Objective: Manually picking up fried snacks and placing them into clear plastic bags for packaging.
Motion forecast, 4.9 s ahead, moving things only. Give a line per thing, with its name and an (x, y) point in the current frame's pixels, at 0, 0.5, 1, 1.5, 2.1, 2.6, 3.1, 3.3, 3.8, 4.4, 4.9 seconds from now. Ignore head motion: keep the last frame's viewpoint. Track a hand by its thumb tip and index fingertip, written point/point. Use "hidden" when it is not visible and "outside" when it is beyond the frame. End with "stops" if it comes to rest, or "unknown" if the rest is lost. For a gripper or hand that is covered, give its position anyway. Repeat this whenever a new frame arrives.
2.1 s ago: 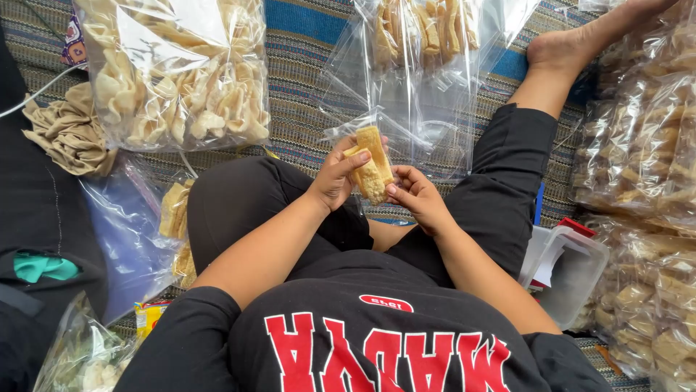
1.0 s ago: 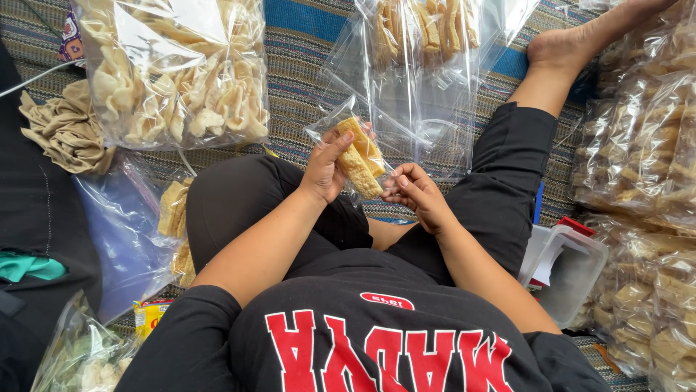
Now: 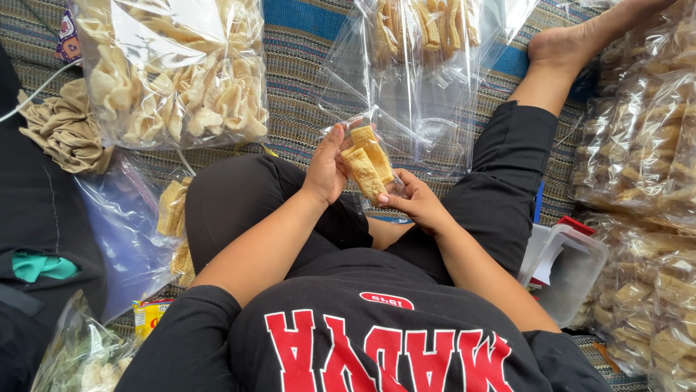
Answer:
small packet of flat rectangular crackers: (368, 162) (364, 160) (358, 155) (358, 155) (469, 145) (430, 179) (386, 110) (385, 115) (388, 105) (371, 111) (386, 111)
large clear bag partly filled with snack packets: (422, 68) (422, 68) (422, 68) (422, 68) (422, 68) (424, 74) (412, 58) (416, 63) (436, 67) (420, 89) (426, 87)
left hand: (337, 125)/(350, 123) (362, 142)/(357, 131) (353, 132)/(347, 126) (358, 133)/(348, 126) (384, 162)/(391, 152) (385, 162)/(421, 148) (408, 172)/(409, 156) (362, 43)/(347, 37) (407, 141)/(388, 87) (389, 230)/(378, 215) (398, 76)/(401, 53)
right hand: (379, 198)/(379, 176) (384, 192)/(384, 176) (395, 178)/(395, 184) (358, 216)/(368, 173) (474, 169)/(495, 147) (437, 197)/(446, 181) (392, 133)/(401, 115) (394, 139)/(409, 127) (391, 137)/(407, 125) (368, 136)/(387, 136) (373, 133)/(385, 132)

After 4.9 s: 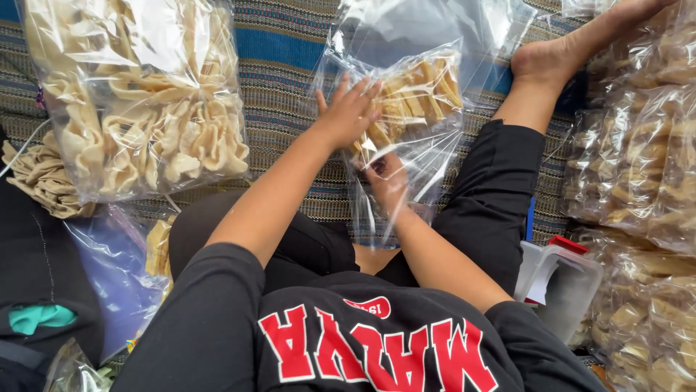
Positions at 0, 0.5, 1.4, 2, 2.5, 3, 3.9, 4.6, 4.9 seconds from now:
small packet of flat rectangular crackers: (368, 144) (355, 108) hidden hidden hidden hidden hidden hidden hidden
large clear bag partly filled with snack packets: (402, 128) (400, 124) (385, 125) (381, 132) (379, 133) (376, 128) (374, 118) (381, 101) (390, 99)
left hand: (376, 110)/(379, 85) (362, 221)/(369, 216) (336, 230)/(335, 227) (381, 116)/(384, 80) (376, 123)/(373, 93) (369, 115)/(367, 73) (372, 123)/(374, 88) (433, 194)/(429, 161) (355, 214)/(346, 197)
right hand: (356, 167)/(368, 164) (355, 154)/(351, 134) (376, 148)/(384, 144) (379, 148)/(395, 145) (376, 150)/(389, 144) (376, 150)/(387, 146) (365, 136)/(370, 125) (383, 125)/(400, 120) (357, 137)/(359, 124)

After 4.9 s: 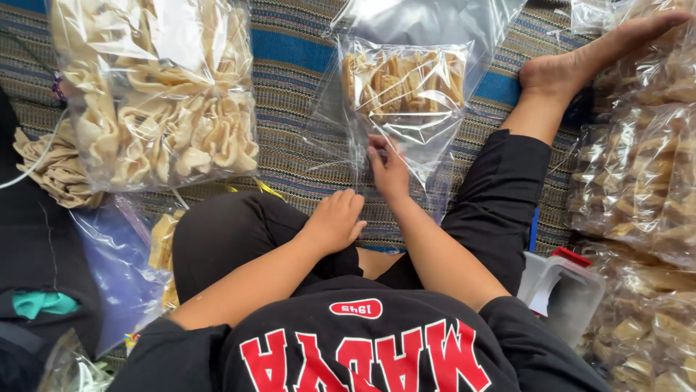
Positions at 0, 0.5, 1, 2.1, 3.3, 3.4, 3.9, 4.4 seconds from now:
large clear bag partly filled with snack packets: (402, 114) (405, 110) (404, 100) (399, 117) stops
small packet of rounded crackers: (180, 296) (180, 296) (180, 296) (180, 296) (221, 316) (260, 327) (375, 213) (369, 239)
left hand: (364, 223)/(356, 206) (365, 216)/(366, 214) (363, 208)/(358, 194) (335, 207)/(350, 198) (190, 359)/(206, 315) (226, 367)/(250, 320) (364, 230)/(366, 205) (376, 249)/(372, 211)
right hand: (368, 149)/(370, 137) (375, 116)/(374, 107) (366, 127)/(367, 97) (362, 248)/(360, 224) (365, 260)/(367, 240) (365, 260)/(367, 239) (378, 242)/(383, 220) (403, 218)/(401, 208)

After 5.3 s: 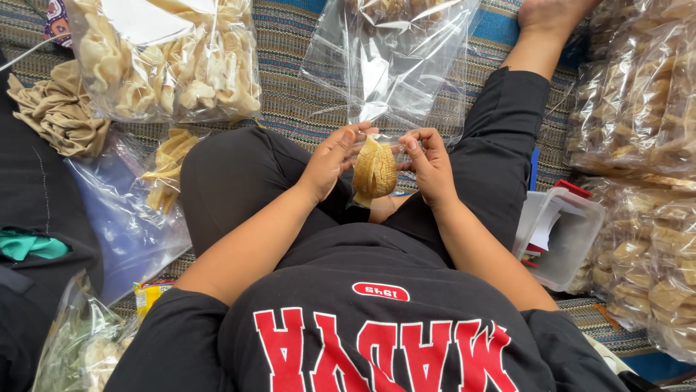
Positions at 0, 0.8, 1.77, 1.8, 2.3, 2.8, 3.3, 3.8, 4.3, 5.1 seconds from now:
large clear bag partly filled with snack packets: (402, 44) (402, 44) (402, 44) (402, 44) (402, 44) (411, 19) (405, 6) (402, 5) (392, 47) (392, 47)
small packet of rounded crackers: (374, 169) (379, 147) (455, 125) (470, 120) (417, 182) (411, 43) (407, 24) (409, 33) stops
small packet of curved cracker strips: (172, 159) (172, 159) (172, 159) (172, 159) (172, 159) (172, 159) (172, 159) (172, 159) (172, 159) (145, 153)
left hand: (350, 129)/(367, 124) (317, 116)/(361, 119) (380, 142)/(378, 125) (383, 141)/(384, 127) (385, 137)/(407, 109) (376, 129)/(409, 118) (370, 118)/(397, 100) (352, 122)/(383, 100) (270, 95)/(274, 76) (121, 163)/(100, 143)
right hand: (411, 139)/(409, 139) (387, 158)/(395, 144) (468, 139)/(474, 131) (484, 136)/(488, 126) (426, 178)/(431, 180) (405, 68)/(415, 53) (391, 60)/(401, 27) (378, 85)/(385, 58) (388, 188)/(385, 163) (373, 207)/(371, 191)

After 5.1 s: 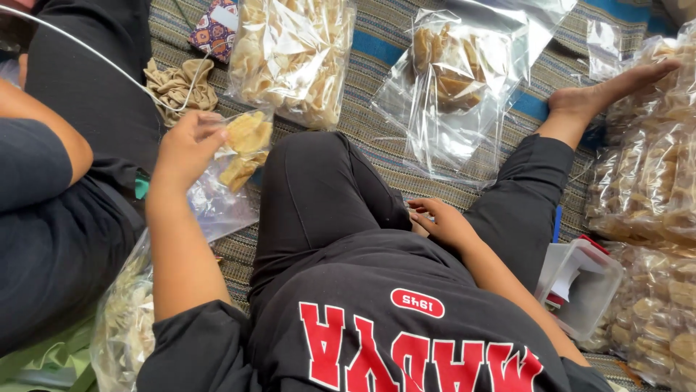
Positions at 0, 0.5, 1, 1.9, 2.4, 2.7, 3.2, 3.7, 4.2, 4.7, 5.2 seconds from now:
small packet of curved cracker strips: (247, 133) (403, 187) (436, 219) (403, 174) (389, 180) (385, 188) (403, 181) (384, 178) (374, 180) (364, 169) (423, 141)
left hand: (229, 136)/(216, 119) (374, 178)/(390, 153) (402, 179)/(430, 174) (412, 196)/(410, 148) (387, 176)/(387, 144) (383, 170)/(383, 145) (364, 158)/(389, 135) (383, 169)/(376, 134) (375, 167)/(370, 134) (345, 148)/(355, 122) (406, 201)/(403, 129)
right hand: (413, 216)/(411, 204) (440, 201)/(436, 180) (503, 215)/(482, 182) (444, 223)/(449, 175) (444, 207)/(444, 198) (444, 206)/(443, 203) (426, 212)/(432, 188) (434, 211)/(449, 180) (433, 209)/(433, 202) (429, 219)/(428, 205) (461, 198)/(458, 178)

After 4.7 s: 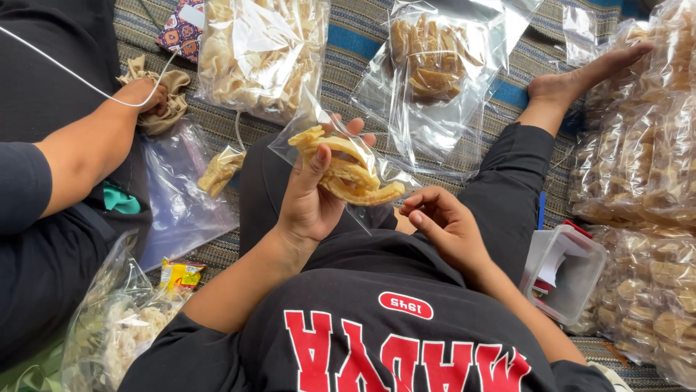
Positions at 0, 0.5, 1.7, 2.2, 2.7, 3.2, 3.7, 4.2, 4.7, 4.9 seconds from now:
small packet of curved cracker strips: (344, 167) (403, 135) (361, 155) (426, 164) (415, 167) (409, 169) (413, 188) (428, 167) (433, 167) (459, 159)
small packet of broad angular crackers: (221, 170) (221, 170) (221, 170) (221, 170) (227, 157) (225, 120) (387, 176) (387, 177) (378, 165) (386, 163)
left hand: (322, 145)/(332, 118) (386, 200)/(381, 124) (370, 168)/(361, 150) (256, 125)/(247, 104) (223, 175)/(213, 145) (228, 137)/(231, 98) (398, 191)/(414, 188) (390, 185)/(376, 145) (368, 155)/(359, 130) (416, 223)/(363, 133)
right hand: (414, 214)/(411, 201) (445, 192)/(440, 171) (412, 200)/(417, 170) (417, 184)/(431, 163) (409, 189)/(422, 165) (405, 190)/(418, 168) (447, 189)/(410, 183) (402, 219)/(436, 169) (408, 205)/(436, 169) (422, 197)/(461, 165)

